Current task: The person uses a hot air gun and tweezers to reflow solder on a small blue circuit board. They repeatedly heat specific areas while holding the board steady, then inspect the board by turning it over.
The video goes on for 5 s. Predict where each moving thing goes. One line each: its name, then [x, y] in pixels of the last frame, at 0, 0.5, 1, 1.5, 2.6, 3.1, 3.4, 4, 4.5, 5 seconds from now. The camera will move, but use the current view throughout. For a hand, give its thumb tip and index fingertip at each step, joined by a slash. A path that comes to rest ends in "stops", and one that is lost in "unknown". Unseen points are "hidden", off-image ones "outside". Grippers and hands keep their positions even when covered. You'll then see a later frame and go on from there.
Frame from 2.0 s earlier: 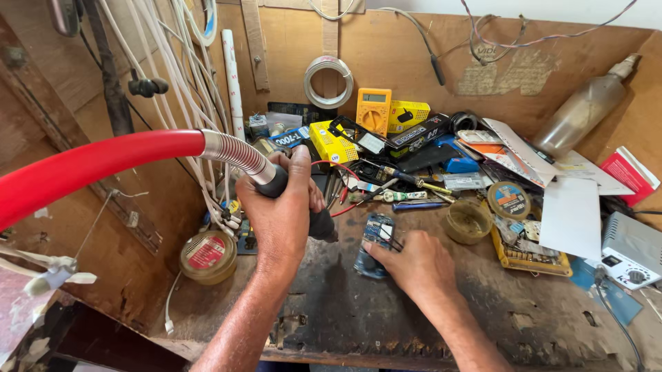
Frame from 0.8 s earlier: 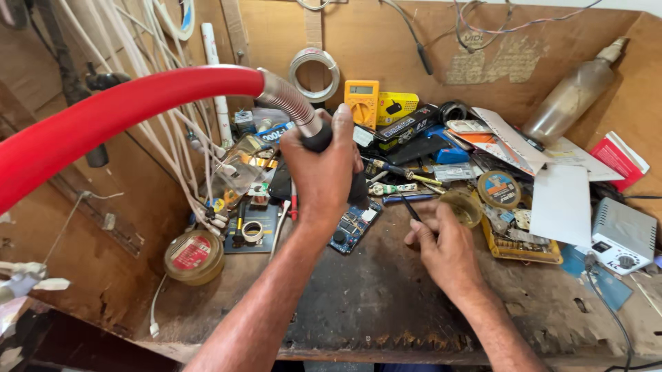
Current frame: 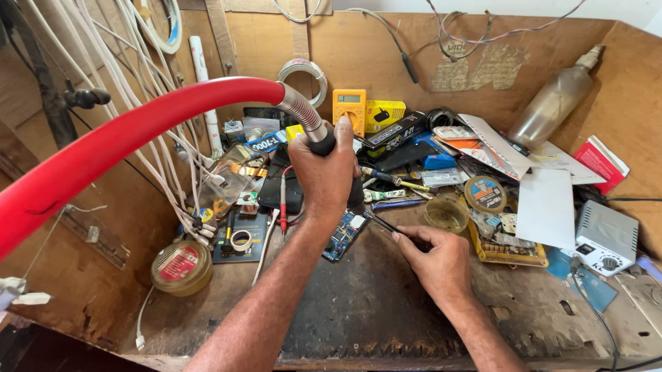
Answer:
left hand: [348, 119]/[348, 148] [342, 123]/[342, 150] [340, 128]/[343, 155] [351, 125]/[353, 154] [355, 124]/[356, 150] [360, 125]/[359, 151] [360, 123]/[361, 152] [357, 125]/[357, 157] [349, 127]/[349, 154] [348, 130]/[351, 156]

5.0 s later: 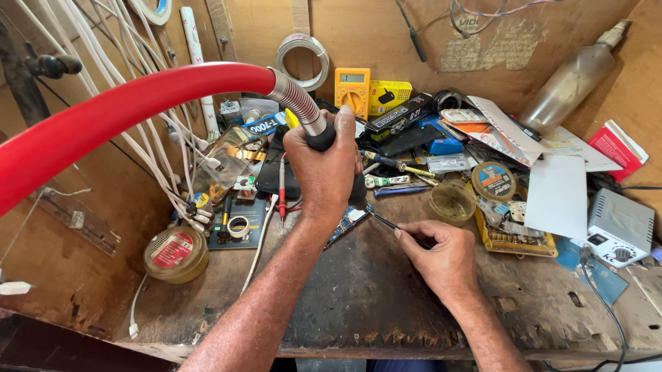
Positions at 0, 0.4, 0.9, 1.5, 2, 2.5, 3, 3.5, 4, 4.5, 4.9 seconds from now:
hot air gun with red hose: [333, 155] [329, 155] [330, 154] [334, 152] [330, 146] [338, 148] [330, 140] [323, 139] [340, 148] [340, 150] [336, 146]
left hand: [349, 111]/[352, 139] [343, 109]/[349, 140] [346, 106]/[347, 137] [350, 105]/[351, 137] [344, 102]/[346, 133] [356, 103]/[357, 131] [350, 97]/[351, 128] [338, 91]/[338, 125] [360, 101]/[363, 130] [359, 106]/[359, 135] [354, 100]/[357, 130]

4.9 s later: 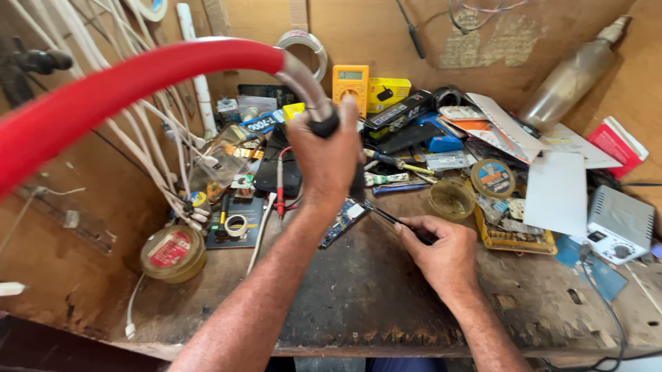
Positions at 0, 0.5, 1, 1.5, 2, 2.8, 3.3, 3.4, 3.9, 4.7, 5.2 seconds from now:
left hand: [351, 98]/[354, 128] [347, 101]/[348, 129] [352, 100]/[352, 132] [337, 97]/[339, 125] [348, 95]/[348, 129] [348, 100]/[348, 129] [335, 97]/[336, 127] [344, 103]/[342, 132] [342, 102]/[343, 131] stops

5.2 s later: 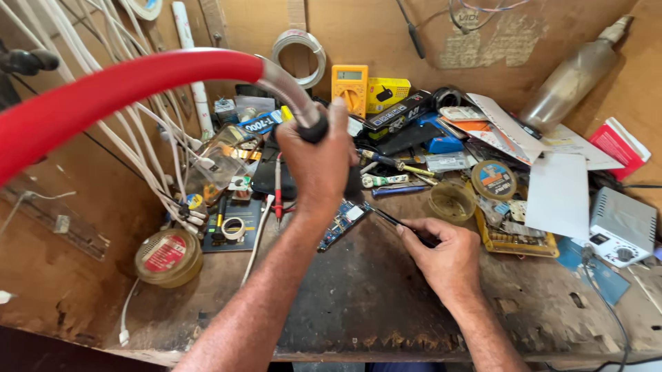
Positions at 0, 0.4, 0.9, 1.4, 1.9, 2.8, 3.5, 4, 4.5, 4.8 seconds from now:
hot air gun with red hose: [325, 149] [318, 151] [328, 152] [328, 161] [325, 154] [327, 159] [321, 155] [322, 184] [311, 214] [348, 222]
left hand: [342, 100]/[342, 133] [332, 101]/[334, 134] [342, 105]/[344, 135] [342, 110]/[344, 142] [336, 104]/[337, 133] [342, 111]/[342, 135] [333, 108]/[333, 134] [328, 127]/[328, 164] [312, 178]/[324, 194] [359, 221]/[325, 178]
right hand: [402, 229]/[406, 221] [404, 231]/[406, 223] [405, 231]/[409, 222] [406, 229]/[410, 222] [407, 231]/[409, 222] [404, 230]/[408, 222] [407, 230]/[409, 221] [407, 230]/[410, 221] [400, 231]/[410, 226] [368, 223]/[336, 246]

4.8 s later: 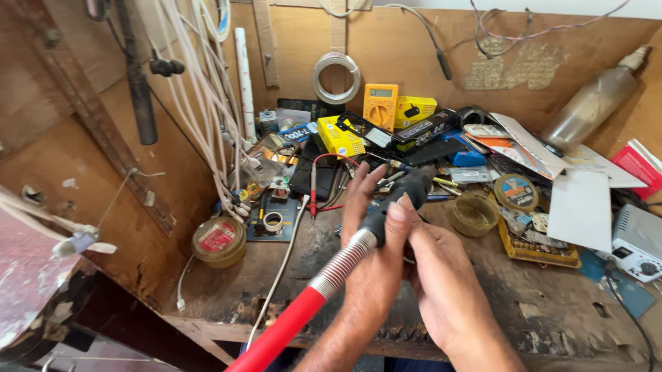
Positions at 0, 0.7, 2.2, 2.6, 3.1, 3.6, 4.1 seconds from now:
hot air gun with red hose: [395, 207] [354, 197] outside hidden hidden hidden hidden
left hand: [408, 203]/[378, 169] [330, 311]/[275, 254] [64, 151]/[35, 127] [236, 231]/[233, 213] [258, 263]/[256, 245] [241, 273]/[241, 255] [214, 247]/[214, 224]
right hand: [412, 209]/[381, 230] [354, 230]/[344, 240] [240, 277]/[231, 255] [310, 181]/[329, 118] [336, 196]/[357, 150] [348, 206]/[361, 164] [361, 191]/[374, 153]

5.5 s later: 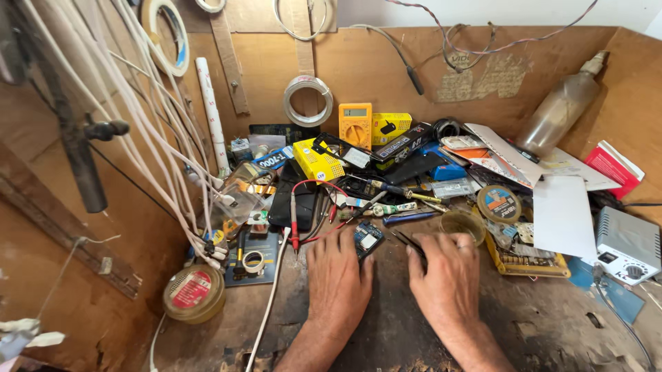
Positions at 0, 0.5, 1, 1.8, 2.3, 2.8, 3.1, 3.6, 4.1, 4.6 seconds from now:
small blue circuit board: [365, 240] [368, 240] [366, 245] [351, 239] [352, 235] [356, 239] [353, 239] [351, 236] [358, 230] [356, 233]
left hand: [369, 259]/[351, 228] [365, 260]/[346, 222] [365, 262]/[343, 225] [341, 231]/[361, 227] [343, 230]/[359, 231] [356, 242]/[366, 231] [360, 245]/[359, 225] [363, 247]/[350, 218] [365, 251]/[350, 217] [366, 254]/[351, 219]
right hand: [410, 249]/[420, 238] [420, 255]/[421, 241] [416, 256]/[421, 245] [387, 240]/[389, 232] [358, 236]/[364, 229] [368, 230]/[373, 227] [369, 233]/[374, 231] [371, 235]/[372, 234] [370, 248]/[377, 241] [375, 237]/[385, 233]

